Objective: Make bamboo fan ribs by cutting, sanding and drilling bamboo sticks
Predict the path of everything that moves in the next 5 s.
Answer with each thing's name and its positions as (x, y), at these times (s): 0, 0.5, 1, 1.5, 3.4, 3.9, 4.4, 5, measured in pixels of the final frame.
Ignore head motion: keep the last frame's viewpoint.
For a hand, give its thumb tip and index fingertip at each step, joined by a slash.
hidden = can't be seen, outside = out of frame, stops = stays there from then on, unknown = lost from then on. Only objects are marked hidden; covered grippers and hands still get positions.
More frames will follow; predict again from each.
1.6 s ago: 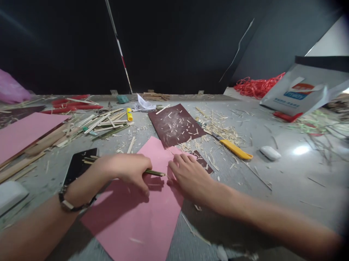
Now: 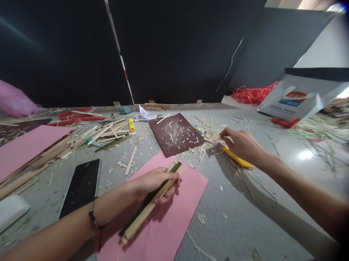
bundle of green and pale bamboo strips: (153, 201) (163, 201) (151, 200) (148, 181) (133, 179) stops
wide pale bamboo strip: hidden hidden (177, 213) (186, 220) hidden (194, 194) stops
small teal-backed sandpaper piece: hidden (198, 156) (202, 157) (202, 157) (198, 156) (199, 166) (194, 178) (196, 178)
left hand: (181, 175)/(177, 186) (184, 175)/(180, 175) (178, 172)/(172, 177) (169, 191)/(176, 182) unknown
right hand: (224, 137)/(220, 137) (205, 154)/(199, 152) (184, 171)/(186, 173) (197, 183)/(201, 183) (206, 162)/(201, 152) (209, 167)/(199, 164) (203, 183)/(192, 184) (205, 177)/(196, 176)

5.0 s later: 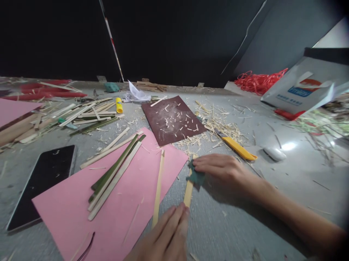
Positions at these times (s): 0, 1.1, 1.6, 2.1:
small teal-backed sandpaper piece: (195, 174) (196, 176) (195, 165) (191, 190)
right hand: (205, 172)/(194, 170) (209, 169)/(195, 172) (208, 169)/(195, 171) (202, 191)/(193, 184)

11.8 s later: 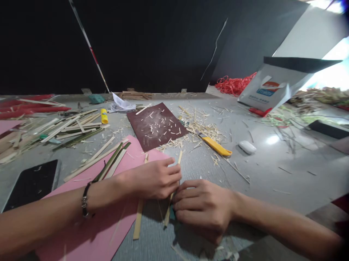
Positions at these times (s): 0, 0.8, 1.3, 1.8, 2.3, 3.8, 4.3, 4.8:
wide pale bamboo strip: (173, 188) (160, 188) (167, 194) (167, 198) (169, 197) hidden hidden (169, 199)
small teal-backed sandpaper piece: (173, 212) (176, 165) (173, 160) (175, 172) (177, 170) (179, 167) stops
left hand: (178, 186)/(172, 184) (145, 205)/(155, 194) (173, 247)/(169, 211) (170, 250)/(166, 213) (167, 246)/(166, 215) unknown
right hand: (188, 235)/(182, 222) (181, 178)/(174, 175) (182, 175)/(172, 167) (184, 193)/(174, 183) (185, 189)/(175, 183) (184, 184)/(177, 181) (187, 175)/(179, 175) (187, 173)/(180, 175)

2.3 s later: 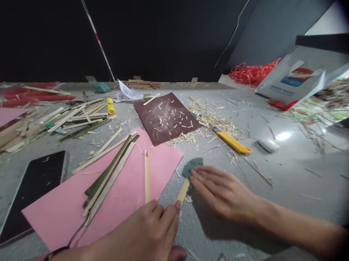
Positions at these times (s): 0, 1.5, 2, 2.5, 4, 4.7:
small teal-backed sandpaper piece: (193, 168) (195, 165) (197, 161) (197, 164) (190, 173) (190, 171)
right hand: (203, 190)/(190, 181) (203, 185)/(192, 180) (205, 175)/(195, 173) (205, 172)/(196, 174) (194, 185)/(188, 184) (201, 171)/(189, 174)

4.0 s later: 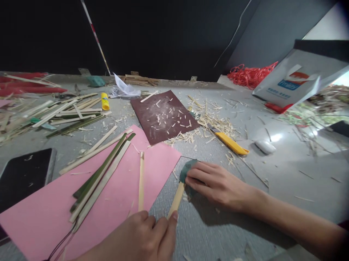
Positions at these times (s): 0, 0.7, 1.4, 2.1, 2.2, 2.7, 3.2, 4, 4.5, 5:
wide pale bamboo strip: (177, 201) (176, 201) (175, 201) (175, 201) (174, 201) (176, 201) (177, 203) (189, 166) (199, 145) (199, 141)
narrow pale bamboo strip: (141, 191) (141, 191) (141, 191) (141, 191) (141, 191) (141, 191) (141, 191) (141, 191) (160, 186) (171, 193)
small teal-backed sandpaper piece: (189, 175) (188, 173) (188, 168) (190, 164) (187, 171) (193, 175) (190, 174) (203, 144) (200, 142) (194, 146)
left hand: (162, 236)/(175, 219) (160, 238)/(175, 223) (159, 237)/(177, 220) (154, 237)/(174, 224) (154, 239)/(174, 224) (156, 241)/(174, 225) (157, 235)/(174, 218) (173, 240)/(177, 222) (171, 230)/(178, 208) (177, 242)/(183, 224)
right hand: (192, 188)/(186, 187) (200, 173)/(187, 176) (192, 182)/(186, 180) (197, 173)/(186, 173) (195, 177)/(185, 176) (203, 182)/(190, 181) (195, 187)/(190, 188) (211, 151)/(199, 152) (209, 149)/(199, 147) (207, 154)/(194, 151)

